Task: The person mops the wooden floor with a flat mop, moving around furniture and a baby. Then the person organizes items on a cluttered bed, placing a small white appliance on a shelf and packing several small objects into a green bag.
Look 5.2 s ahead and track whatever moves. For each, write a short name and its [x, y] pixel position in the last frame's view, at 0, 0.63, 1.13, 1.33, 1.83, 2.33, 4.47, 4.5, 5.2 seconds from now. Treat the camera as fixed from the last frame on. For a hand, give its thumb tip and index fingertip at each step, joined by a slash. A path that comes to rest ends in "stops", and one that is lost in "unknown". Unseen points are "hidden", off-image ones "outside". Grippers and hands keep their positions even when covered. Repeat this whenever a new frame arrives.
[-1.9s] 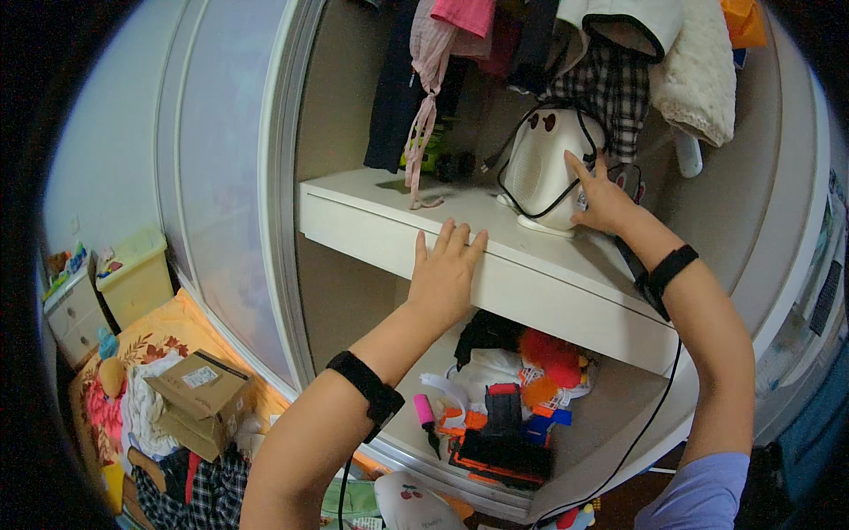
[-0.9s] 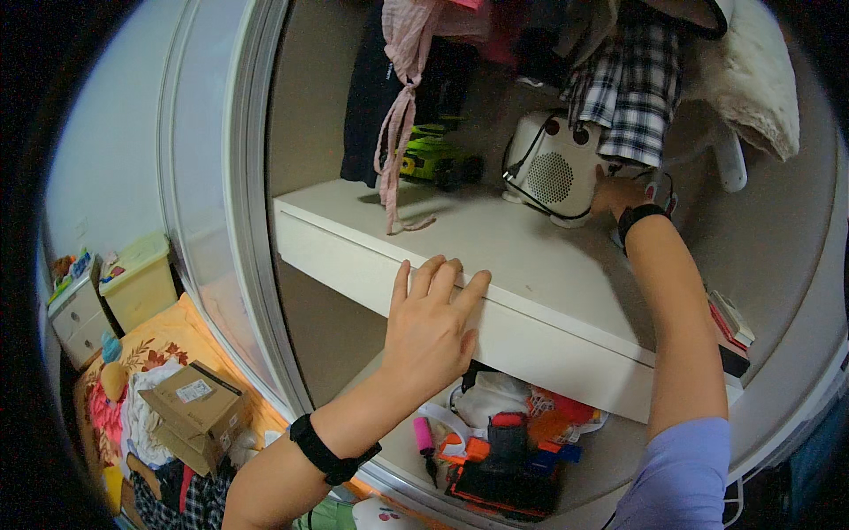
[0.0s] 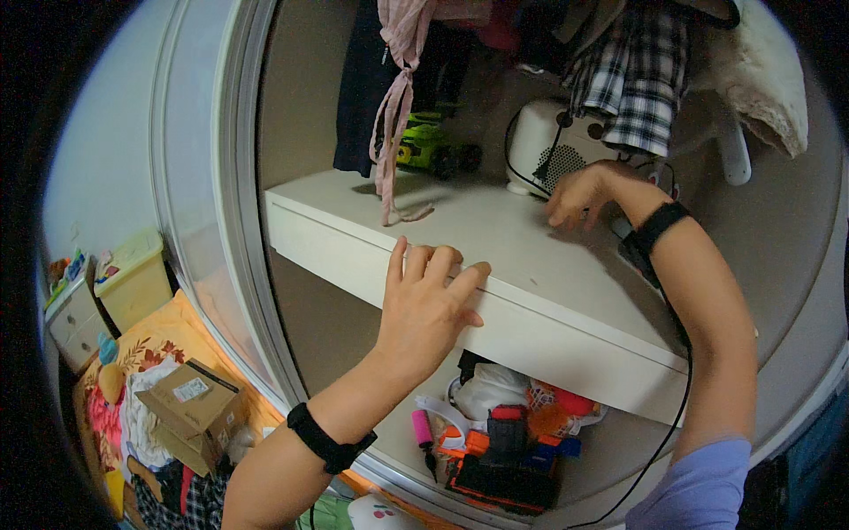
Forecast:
left hand: [473, 320]/[486, 268] [428, 342]/[447, 288] [265, 447]/[248, 417] [280, 500]/[263, 473] outside outside outside outside outside
right hand: [555, 226]/[557, 220] [564, 296]/[542, 273] [526, 286]/[525, 258] [408, 406]/[403, 399] outside/[351, 511] [340, 494]/[346, 486] outside outside/[350, 528] outside/[353, 526]

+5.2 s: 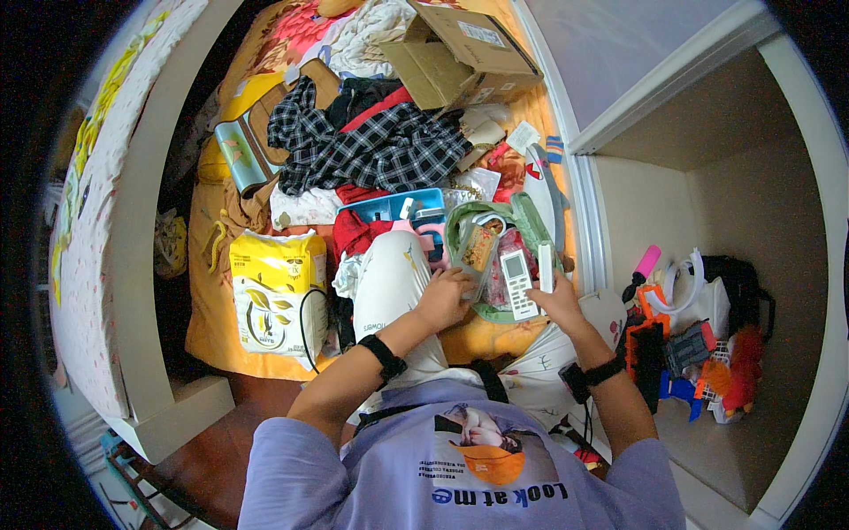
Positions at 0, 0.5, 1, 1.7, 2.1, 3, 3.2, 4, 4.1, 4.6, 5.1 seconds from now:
white remote control: [545, 268] [501, 276] [508, 265] [533, 258] [537, 256] [536, 254] [555, 259] [639, 349] [632, 324] [498, 261] [500, 257]
white remote control: [519, 284] [462, 290] [432, 270] [465, 295] [473, 297] [494, 301] [503, 301] [495, 285] [494, 287] [480, 293] [468, 281]
flat gray plastic case with orange label: [478, 258] [484, 261] [484, 261] [493, 272] [495, 268] [503, 264] [521, 266] [519, 265] [519, 272] [492, 256] [492, 252]
left hand: [467, 301]/[474, 284] [461, 277]/[466, 278] [434, 264]/[420, 237] [481, 264]/[480, 263] [483, 263]/[480, 260] [502, 274]/[495, 269] [516, 276]/[510, 270] [499, 258]/[498, 251] [500, 263]/[501, 254] [468, 241]/[482, 243] [464, 241]/[475, 238]
right hand: [527, 291]/[535, 278] [483, 292]/[491, 284] [494, 287]/[509, 274] [525, 284]/[539, 253] [531, 277]/[546, 246] [512, 273]/[529, 261] [530, 277]/[543, 263] [620, 356]/[641, 350] [608, 336]/[636, 325] [492, 289]/[521, 245] [475, 290]/[523, 237]

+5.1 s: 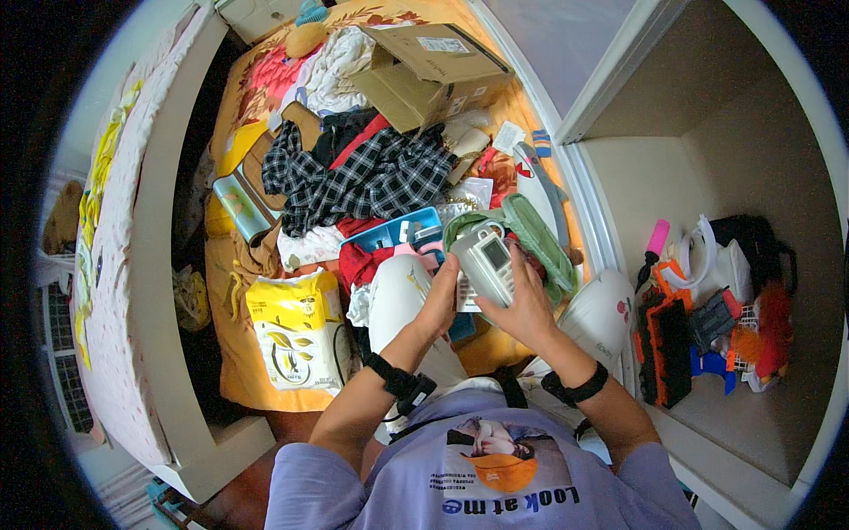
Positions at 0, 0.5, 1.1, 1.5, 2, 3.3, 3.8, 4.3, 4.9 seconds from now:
white remote control: [497, 265] [391, 283] [397, 284] [398, 283] [401, 289] [366, 310] [384, 308] [401, 282] [444, 372]
flat gray plastic case with orange label: [483, 264] [394, 280] [402, 280] [401, 280] [403, 284] [378, 305] [389, 299] [394, 273] [451, 372]
clear plastic bag: hidden [493, 275] [511, 276] [519, 275] [526, 269] [420, 294] [418, 286] [408, 266] [466, 365]
left hand: [457, 256]/[471, 250] [390, 274]/[402, 263] [393, 272]/[408, 256] [392, 273]/[410, 261] [394, 277]/[418, 262] [347, 304]/[371, 284] [385, 304]/[386, 288] [412, 291]/[371, 247] [445, 381]/[459, 316]
right hand: [478, 301]/[516, 241] [488, 269]/[503, 254] [519, 271]/[511, 271] [528, 265]/[517, 260] [536, 254]/[528, 254] [438, 292]/[454, 236] [429, 297]/[435, 291] [402, 310]/[406, 300] [434, 317]/[433, 315]

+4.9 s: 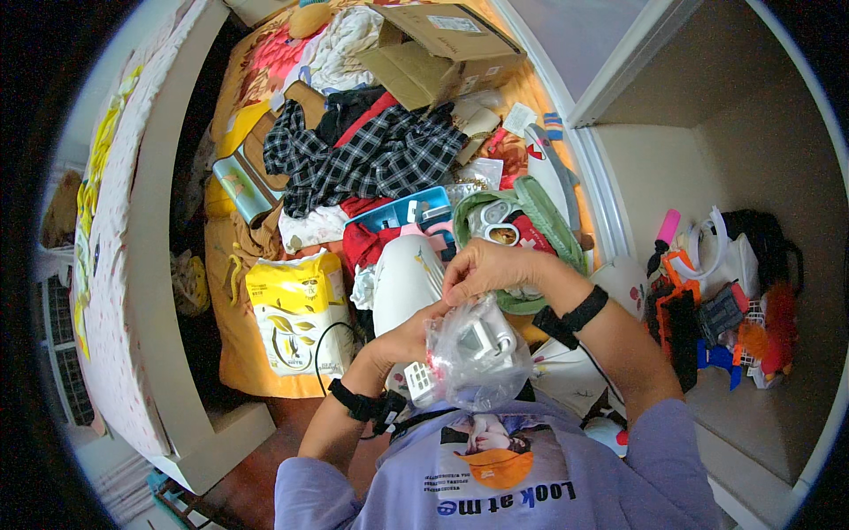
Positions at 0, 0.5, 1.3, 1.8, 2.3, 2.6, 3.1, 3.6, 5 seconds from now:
white remote control: [454, 358] [430, 349] [389, 314] stops
flat gray plastic case with orange label: [462, 358] [443, 342] [402, 300] stops
clear plastic bag: [478, 351] [454, 337] [407, 275] stops
white cloth garment with print: [526, 280] [526, 280] [512, 254] [515, 285] [518, 263] [521, 243] [525, 193] [310, 222] [300, 230]
red first aid pouch: [531, 236] [531, 236] [531, 236] [531, 236] [531, 236] [531, 236] [531, 236] [531, 236] [526, 268]
left hand: [456, 367]/[470, 299] [430, 340]/[440, 302] [372, 285]/[398, 278] [383, 285]/[404, 279] [381, 282]/[409, 275] stops
right hand: [446, 299]/[444, 297] [473, 296]/[469, 291] [535, 239]/[531, 232] [529, 294]/[537, 285] [537, 262]/[523, 247] [573, 240]/[552, 227] [621, 190]/[584, 159] [420, 148]/[425, 139] [543, 260]/[544, 247]

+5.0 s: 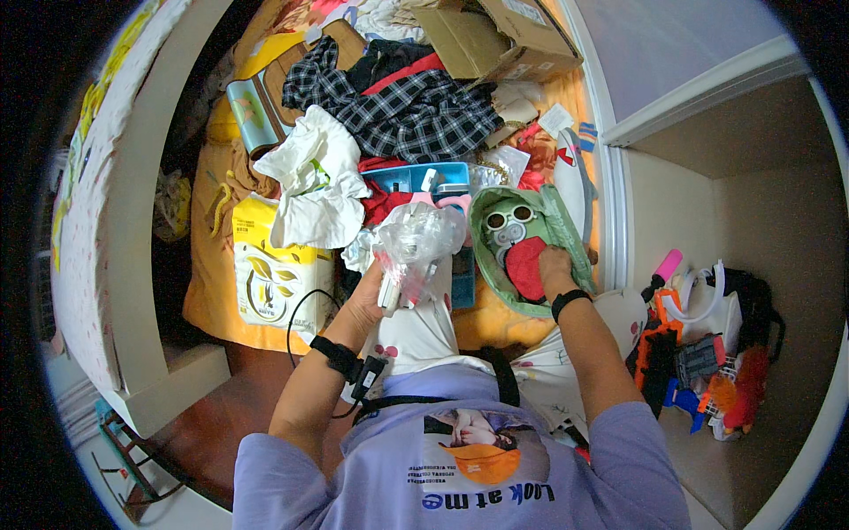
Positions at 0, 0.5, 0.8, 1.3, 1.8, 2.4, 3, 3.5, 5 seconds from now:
white remote control: [389, 286] [390, 288] [390, 284] [350, 248] [341, 239] [330, 228] stops
flat gray plastic case with orange label: [402, 276] [402, 278] [404, 272] [362, 242] [357, 227] [326, 224] stops
clear plastic bag: [419, 244] [422, 244] [421, 242] [373, 211] [354, 198] [366, 198] stops
red first aid pouch: [527, 268] [519, 264] [524, 261] [494, 235] [481, 207] [441, 228] [431, 241] [411, 240] [491, 232]
left hand: [388, 246]/[414, 243] [386, 247]/[412, 246] [383, 246]/[412, 245] [346, 225]/[347, 206] [352, 213]/[323, 180] [447, 240]/[434, 205] [417, 217]/[419, 230] [365, 181]/[374, 191] [446, 294]/[468, 270]
right hand: [542, 263]/[545, 251] [533, 273]/[536, 264] [547, 277]/[548, 272] [518, 248]/[528, 247] [514, 221]/[523, 221] [487, 210]/[482, 177] [457, 223]/[464, 175] [466, 210]/[448, 190] [489, 194]/[483, 190]

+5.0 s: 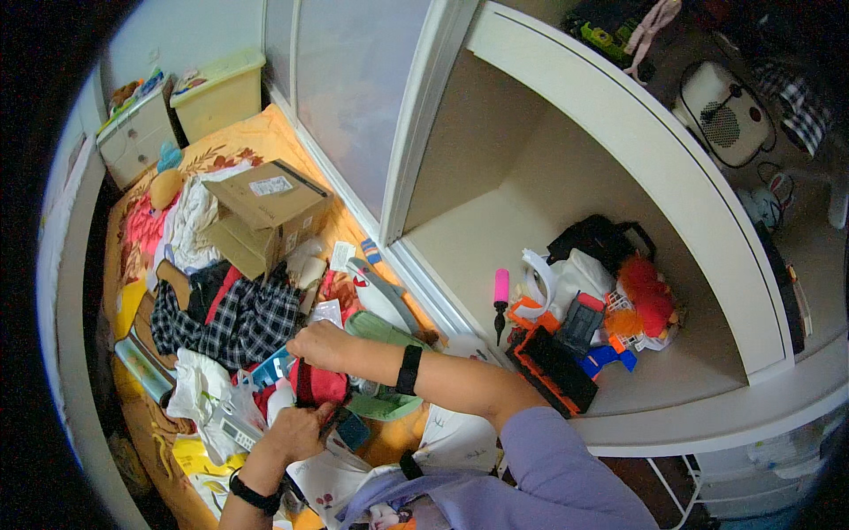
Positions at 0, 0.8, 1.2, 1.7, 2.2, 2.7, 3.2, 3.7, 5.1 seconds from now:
white remote control: [239, 433] [239, 433] [239, 433] [242, 429] [207, 420] [298, 433] [323, 457] [303, 445] [316, 437]
red first aid pouch: [318, 382] [331, 369] [323, 384] [276, 386] [279, 410] [304, 438] [279, 430] [296, 432] [299, 439]
left hand: [327, 436]/[331, 412] [357, 412]/[356, 376] [318, 397]/[320, 381] [259, 435]/[240, 435] [223, 439]/[196, 417] [283, 442]/[281, 425] [305, 454]/[304, 441] [293, 459]/[278, 436] [270, 450]/[265, 426]
right hand: [309, 356]/[304, 355] [345, 335]/[344, 328] [336, 356]/[340, 346] [282, 366]/[280, 361] [277, 381]/[276, 375] [277, 409]/[280, 409] [280, 420]/[278, 421] [284, 425]/[287, 420] [337, 439]/[308, 401]

